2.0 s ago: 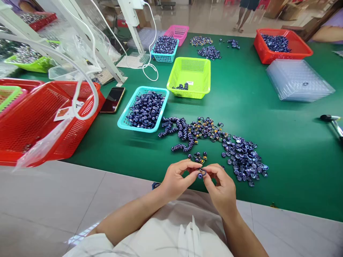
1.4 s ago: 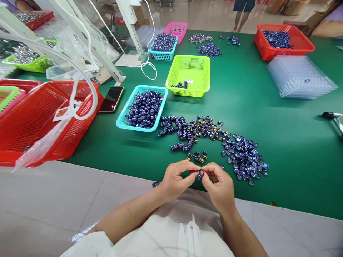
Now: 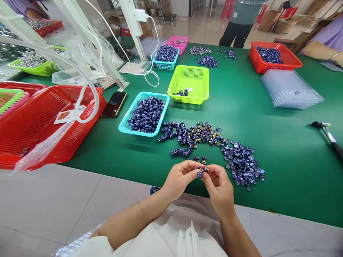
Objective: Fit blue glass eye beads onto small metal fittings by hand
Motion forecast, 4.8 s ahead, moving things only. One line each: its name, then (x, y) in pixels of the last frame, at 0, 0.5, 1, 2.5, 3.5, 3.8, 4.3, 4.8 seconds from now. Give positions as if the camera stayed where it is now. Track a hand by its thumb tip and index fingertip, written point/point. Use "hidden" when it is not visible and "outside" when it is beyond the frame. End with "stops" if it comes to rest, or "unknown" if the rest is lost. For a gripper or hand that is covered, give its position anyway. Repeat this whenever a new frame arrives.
blue eye bead with metal fitting: (200, 173) (199, 172) (197, 173) (202, 180) (203, 185) (202, 179) (199, 182) (199, 183)
left hand: (202, 171)/(202, 168) (200, 171)/(199, 167) (200, 172)/(199, 168) (200, 177)/(203, 177) (204, 185)/(205, 173) (203, 182)/(201, 176) (202, 174)/(195, 180) (206, 190)/(206, 180)
right hand: (205, 173)/(206, 169) (205, 177)/(203, 170) (202, 175)/(202, 171) (203, 177)/(199, 175) (205, 183)/(200, 176) (202, 180)/(198, 177) (202, 182)/(200, 175) (202, 187)/(197, 180)

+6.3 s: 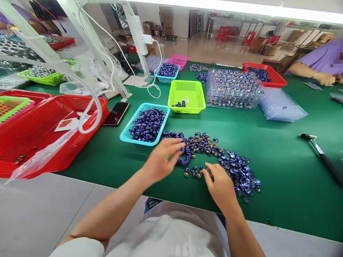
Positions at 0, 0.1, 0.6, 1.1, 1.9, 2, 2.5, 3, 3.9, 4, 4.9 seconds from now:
blue eye bead with metal fitting: hidden (200, 170) (204, 185) (202, 192) (199, 187) (197, 186) (200, 185) (199, 186) (200, 183) (200, 184) (195, 183)
left hand: (179, 152)/(185, 145) (190, 165)/(196, 159) (203, 183)/(205, 181) (202, 188)/(202, 188) (199, 191)/(198, 186) (197, 190)/(195, 186) (174, 169)/(177, 158) (169, 163)/(172, 158) (198, 188)/(200, 180) (199, 190)/(202, 182) (196, 182)/(197, 177)
right hand: (206, 171)/(204, 165) (204, 169)/(201, 168) (209, 189)/(206, 184) (207, 194)/(198, 183) (201, 189)/(198, 184) (200, 188)/(197, 185) (203, 187)/(202, 189) (203, 189)/(202, 192) (205, 185)/(204, 192) (204, 186)/(203, 193) (198, 181)/(199, 188)

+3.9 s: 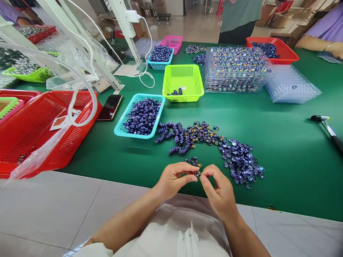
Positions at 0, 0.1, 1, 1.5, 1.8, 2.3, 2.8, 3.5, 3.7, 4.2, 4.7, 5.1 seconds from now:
blue eye bead with metal fitting: (199, 174) (198, 175) (194, 173) (192, 176) (194, 176) (199, 173) (195, 177) stops
left hand: (197, 179)/(199, 170) (198, 180)/(201, 172) (194, 172)/(196, 167) (195, 174)/(196, 172) (197, 175)/(199, 173) (199, 176)/(202, 171) (199, 172)/(200, 175) (198, 171)/(200, 171) (198, 173)/(200, 172) (199, 176)/(199, 171) (196, 177)/(199, 173) (195, 177)/(199, 174)
right hand: (204, 176)/(203, 182) (203, 176)/(202, 183) (197, 172)/(199, 178) (198, 183)/(195, 178) (199, 182)/(195, 180) (202, 173)/(204, 177) (204, 185)/(191, 186) (202, 184)/(191, 184) (203, 186)/(193, 185) (205, 183)/(202, 178) (204, 181)/(199, 175) (203, 179)/(199, 173)

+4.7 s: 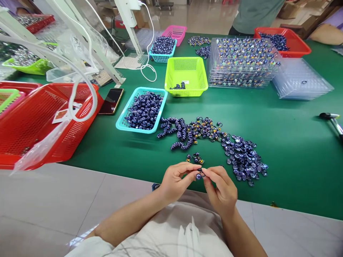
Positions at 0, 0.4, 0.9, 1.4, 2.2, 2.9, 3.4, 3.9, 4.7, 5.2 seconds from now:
blue eye bead with metal fitting: (199, 175) (200, 174) (201, 177) (202, 178) (191, 162) (194, 161) (197, 169) (197, 168) (201, 170) (201, 171)
left hand: (199, 173)/(202, 169) (197, 173)/(201, 170) (199, 175)/(202, 171) (201, 177)/(204, 176) (196, 160)/(195, 159) (199, 159)/(199, 160) (201, 166)/(200, 164) (201, 166)/(200, 163) (203, 169)/(202, 163) (200, 169)/(206, 164)
right hand: (206, 177)/(202, 171) (206, 175)/(202, 169) (206, 175)/(201, 174) (206, 175)/(201, 177) (233, 160)/(229, 155) (215, 169)/(211, 166) (206, 168)/(207, 167) (206, 175)/(206, 172) (206, 172)/(204, 168) (206, 172)/(204, 168)

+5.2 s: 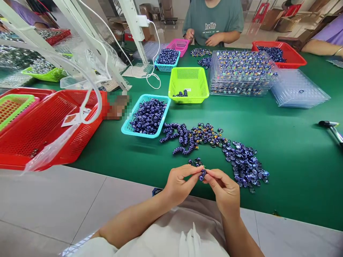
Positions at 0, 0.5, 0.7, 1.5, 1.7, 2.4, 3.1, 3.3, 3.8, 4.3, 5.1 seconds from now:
blue eye bead with metal fitting: (202, 176) (205, 179) (205, 183) (205, 185) (203, 185) (200, 190) (206, 190) (208, 193) (201, 182) hidden hidden
left hand: (201, 174)/(207, 169) (202, 179)/(209, 173) (202, 182)/(210, 176) (201, 182)/(210, 178) (202, 182)/(207, 181) (203, 184)/(200, 177) (206, 202)/(208, 173) (210, 203)/(215, 181) (203, 189)/(208, 173) (154, 127)/(156, 123) (193, 164)/(201, 159)
right hand: (207, 177)/(205, 173) (206, 178)/(205, 172) (207, 179)/(204, 177) (208, 181)/(203, 175) (208, 183)/(203, 178) (205, 189)/(201, 182) (204, 188)/(199, 182) (206, 191)/(201, 187) (203, 182)/(197, 176) (197, 175)/(195, 158) (203, 166)/(201, 166)

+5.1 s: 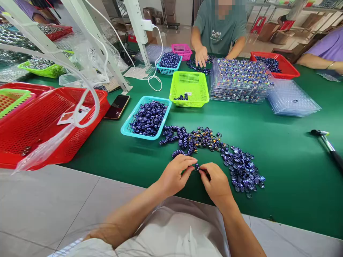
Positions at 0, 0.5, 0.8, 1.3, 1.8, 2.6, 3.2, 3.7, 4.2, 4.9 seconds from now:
blue eye bead with metal fitting: (197, 167) (206, 172) (205, 181) (199, 183) (199, 186) (205, 184) (203, 182) (198, 184) (201, 184) (199, 180)
small dark blue bead ring: hidden hidden hidden hidden hidden hidden (185, 170) (195, 171) (194, 172) (198, 178)
left hand: (192, 167)/(200, 163) (204, 179)/(206, 170) (202, 182)/(203, 175) (199, 184)/(206, 173) (197, 190)/(204, 182) (177, 159)/(175, 150) (187, 173)/(185, 168) (194, 172)/(197, 169) (195, 175)/(196, 169) (199, 179)/(202, 176)
right hand: (202, 170)/(199, 170) (209, 174)/(210, 172) (210, 183)/(210, 180) (200, 181)/(199, 182) (201, 186)/(197, 185) (208, 184)/(206, 187) (207, 182)/(204, 185) (202, 186)/(199, 186) (204, 183)/(202, 184) (202, 180)/(202, 183)

